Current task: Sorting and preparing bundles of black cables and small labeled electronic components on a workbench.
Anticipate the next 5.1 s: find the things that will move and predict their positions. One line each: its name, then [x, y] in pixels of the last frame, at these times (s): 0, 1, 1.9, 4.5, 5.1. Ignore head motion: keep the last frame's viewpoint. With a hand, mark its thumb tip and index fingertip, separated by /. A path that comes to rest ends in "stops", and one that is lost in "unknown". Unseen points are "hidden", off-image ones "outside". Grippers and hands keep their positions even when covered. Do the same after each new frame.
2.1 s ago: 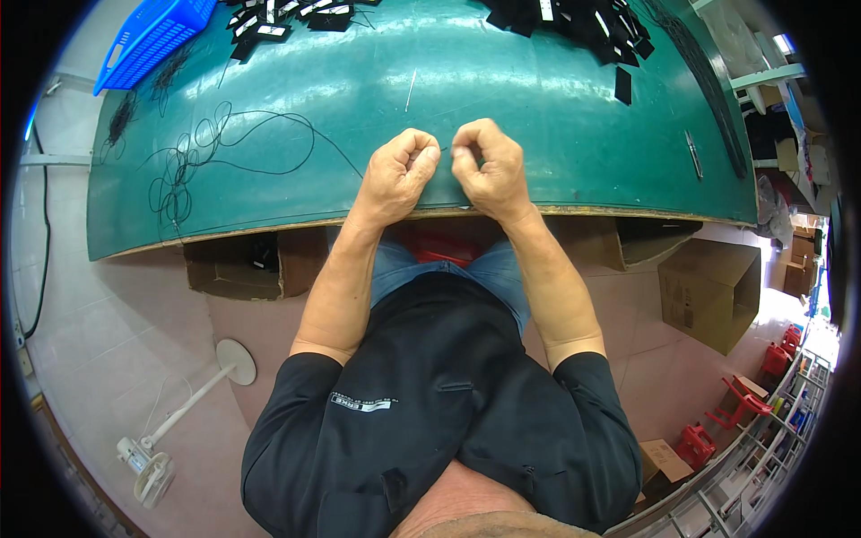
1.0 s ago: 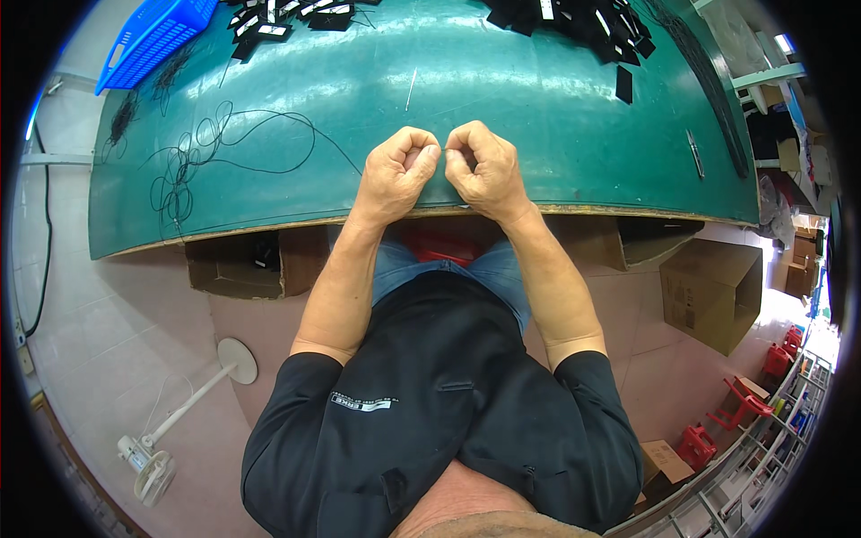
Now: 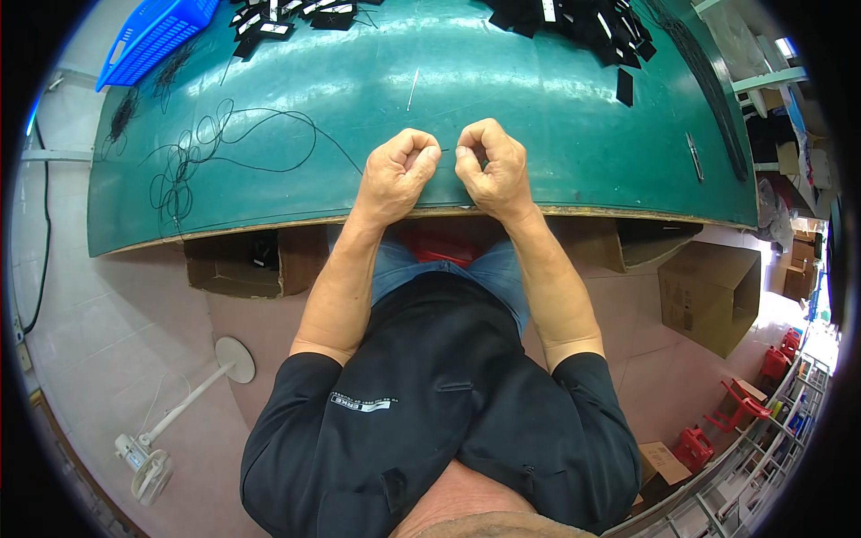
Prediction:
right hand: [459, 150]/[462, 146] [461, 149]/[463, 146] [459, 149]/[463, 145] [448, 138]/[456, 143] [442, 146]/[449, 145]

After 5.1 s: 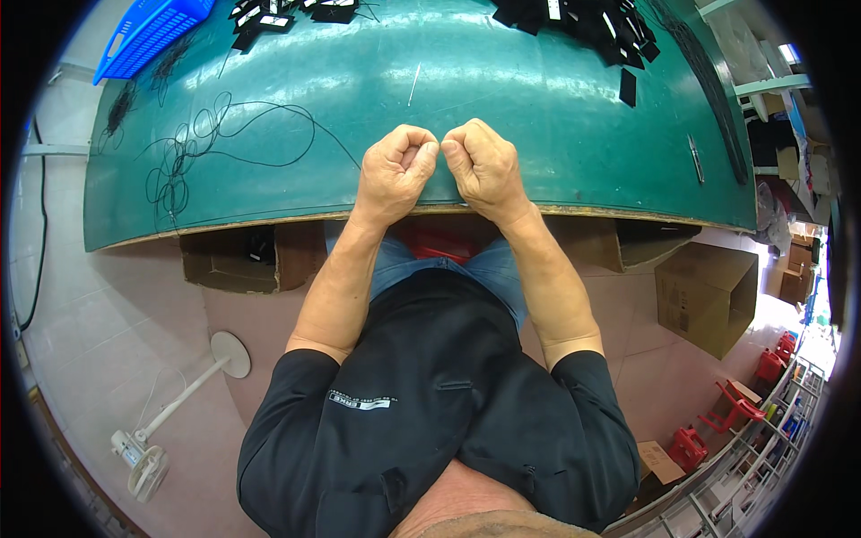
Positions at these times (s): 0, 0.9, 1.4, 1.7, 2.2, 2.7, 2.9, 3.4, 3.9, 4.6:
long thin black cord: [214, 137] [213, 138] [213, 138] [214, 138] [214, 138] [214, 137] [215, 136] [214, 139] [208, 141] [198, 145]
right hand: [443, 143]/[450, 142] [443, 142]/[448, 138] [448, 134]/[454, 134] [443, 142]/[448, 137] [449, 134]/[453, 139] [446, 138]/[446, 133] [444, 140]/[446, 137] [448, 133]/[454, 140] [461, 107]/[462, 103] [450, 92]/[440, 83]

